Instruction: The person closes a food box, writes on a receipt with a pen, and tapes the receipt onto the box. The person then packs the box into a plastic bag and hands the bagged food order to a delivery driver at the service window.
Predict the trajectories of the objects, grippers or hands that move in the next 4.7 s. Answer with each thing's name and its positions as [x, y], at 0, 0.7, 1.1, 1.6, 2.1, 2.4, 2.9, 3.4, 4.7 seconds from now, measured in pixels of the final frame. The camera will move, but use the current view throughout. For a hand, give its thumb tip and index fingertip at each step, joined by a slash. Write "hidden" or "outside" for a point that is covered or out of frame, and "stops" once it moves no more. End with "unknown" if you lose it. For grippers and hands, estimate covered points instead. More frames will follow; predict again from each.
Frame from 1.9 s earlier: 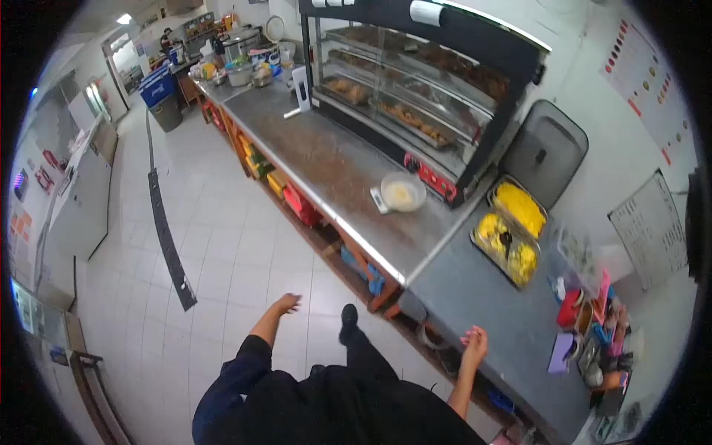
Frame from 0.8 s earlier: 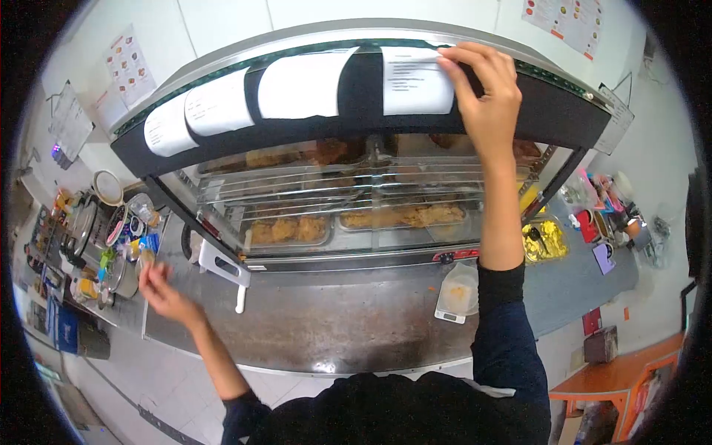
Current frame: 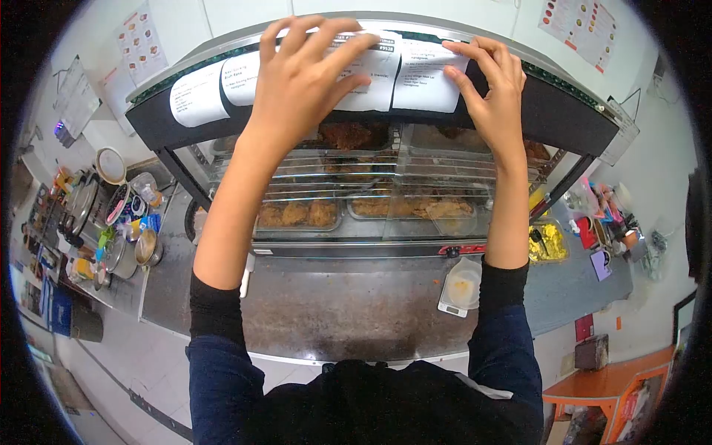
left hand: [366, 78]/[374, 36] [363, 89]/[348, 41] [375, 93]/[340, 41] [386, 88]/[341, 41] [382, 90]/[336, 45] [368, 92]/[336, 46] [378, 91]/[332, 46] outside/[174, 409] [162, 390]/[161, 389]
right hand: [448, 73]/[450, 48] [446, 74]/[448, 49] [447, 72]/[447, 48] [446, 67]/[445, 42] [447, 66]/[446, 42] [446, 65]/[446, 42] [446, 66]/[445, 42] [446, 63]/[451, 42] [219, 246]/[230, 246]

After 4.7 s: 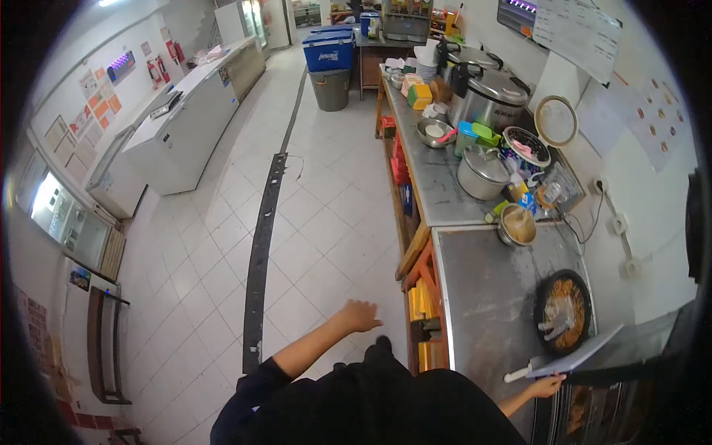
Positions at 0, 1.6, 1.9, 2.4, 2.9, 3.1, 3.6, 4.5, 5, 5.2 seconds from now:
left hand: [383, 325]/[373, 307] [283, 122]/[280, 128] [266, 115]/[266, 119] [299, 85]/[299, 89] [313, 108]/[314, 110] [327, 93]/[328, 96] [276, 99]/[275, 102] [300, 86]/[299, 91] [289, 48]/[292, 52] [292, 29]/[292, 31]
right hand: [565, 373]/[559, 373] [311, 11]/[307, 8] [301, 8]/[298, 5] [299, 7]/[297, 5] [299, 11]/[297, 8] [306, 11]/[303, 8] [309, 8]/[307, 6] [336, 9]/[334, 9] [314, 20]/[311, 28] [311, 20]/[309, 26]

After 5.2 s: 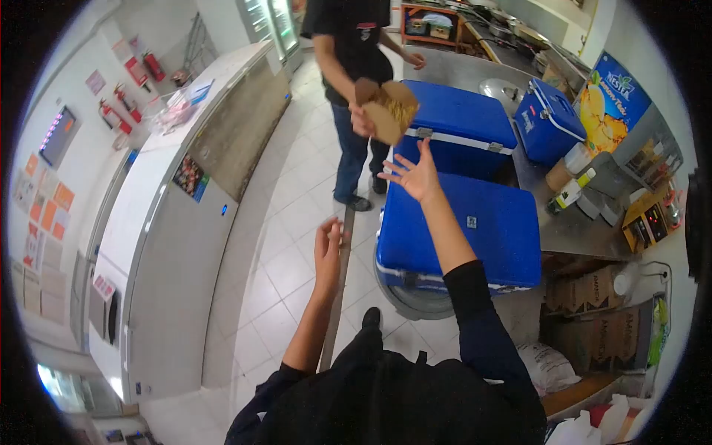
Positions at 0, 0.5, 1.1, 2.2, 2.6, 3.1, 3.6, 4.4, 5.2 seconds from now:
brown cardboard food box: [387, 110] [413, 132] outside hidden hidden hidden hidden hidden hidden
left hand: [334, 229]/[336, 221] [393, 153]/[393, 138] [504, 441]/[525, 412] unknown
right hand: [430, 140]/[412, 145] [446, 167]/[421, 162] outside/[507, 439] unknown

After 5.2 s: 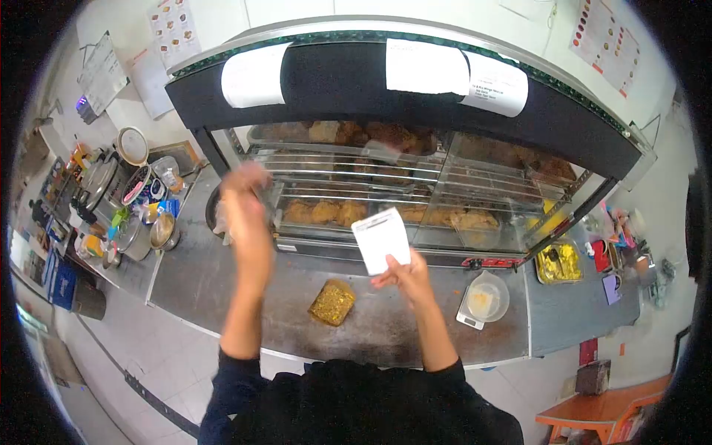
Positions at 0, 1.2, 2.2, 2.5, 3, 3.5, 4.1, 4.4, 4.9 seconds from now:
brown cardboard food box: [333, 303] [344, 305] [385, 300] [385, 300] [417, 327] [557, 332] [570, 313] [575, 305] [575, 305]
white printed receipt: [382, 240] [266, 288] [182, 261] [241, 274] [400, 305] [557, 309] [624, 269] [617, 280] [589, 296]
blue pen: hidden hidden hidden hidden hidden hidden [588, 252] [596, 254] [601, 297]
left hand: [271, 197]/[267, 171] [268, 291]/[260, 278] [188, 280]/[174, 248] [244, 287]/[246, 268] [406, 317]/[404, 315] [556, 320]/[557, 307] [625, 283]/[623, 259] [617, 288]/[615, 273] [589, 309]/[587, 292]
right hand: [379, 262]/[373, 256] [362, 306]/[368, 298] [266, 311]/[265, 304] [402, 299]/[425, 301] [436, 335]/[428, 338] [569, 337]/[560, 339] [593, 262]/[593, 257] [596, 261]/[597, 258] [595, 298]/[593, 299]

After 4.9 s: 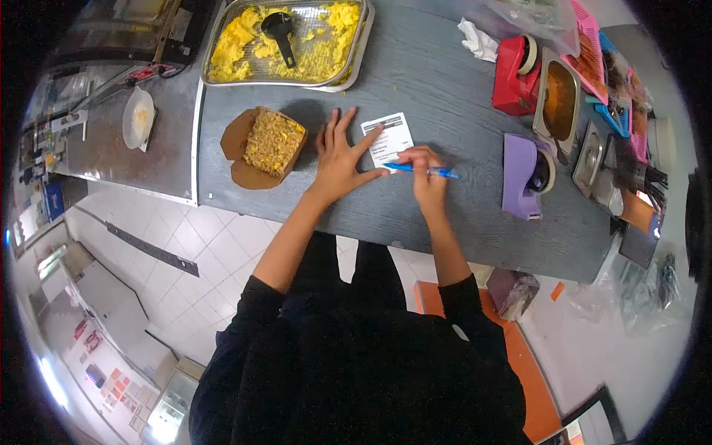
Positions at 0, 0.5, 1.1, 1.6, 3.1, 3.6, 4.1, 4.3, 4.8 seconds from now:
brown cardboard food box: [265, 147] [265, 147] [265, 147] [254, 153] [261, 172] [266, 174] [283, 177] [308, 185] [314, 193]
blue pen: [423, 169] [414, 176] [412, 164] [411, 155] stops
left hand: [383, 175]/[382, 131] [381, 176]/[382, 130] [319, 211]/[298, 192] [255, 183]/[240, 155] [253, 178]/[267, 153] [254, 172]/[272, 152] [264, 179]/[273, 147] [295, 194]/[291, 158] [396, 136]/[369, 99]
right hand: [406, 158]/[402, 158] [389, 169]/[394, 165] [343, 163]/[335, 121] [266, 173]/[265, 156] [264, 172]/[275, 157] [271, 171]/[278, 164] [415, 182]/[429, 179] [544, 222]/[548, 219] [526, 230]/[518, 230]

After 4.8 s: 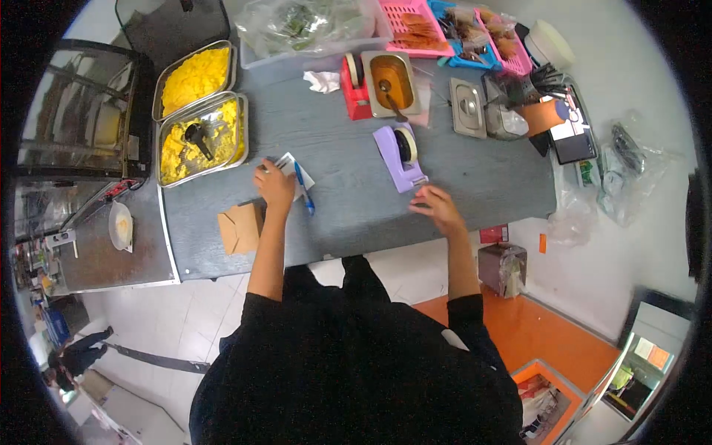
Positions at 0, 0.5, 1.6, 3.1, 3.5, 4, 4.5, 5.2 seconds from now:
brown cardboard food box: [240, 228] [240, 228] [226, 234] [255, 243] [444, 223] [465, 173] stops
white printed receipt: [293, 176] [278, 179] [236, 227] [251, 236] [450, 223] [475, 173] stops
left hand: [291, 177]/[262, 160] [282, 179]/[261, 163] [237, 239]/[218, 213] [229, 231]/[238, 212] [440, 214]/[428, 196] [537, 180]/[536, 162] [582, 240]/[589, 232] [591, 235]/[597, 222]
right hand: [421, 191]/[416, 196] [424, 183]/[431, 170] [248, 223]/[244, 201] [261, 232]/[276, 214] [498, 245]/[493, 236] [587, 208]/[591, 197] [589, 211]/[590, 208] [602, 219]/[602, 220]

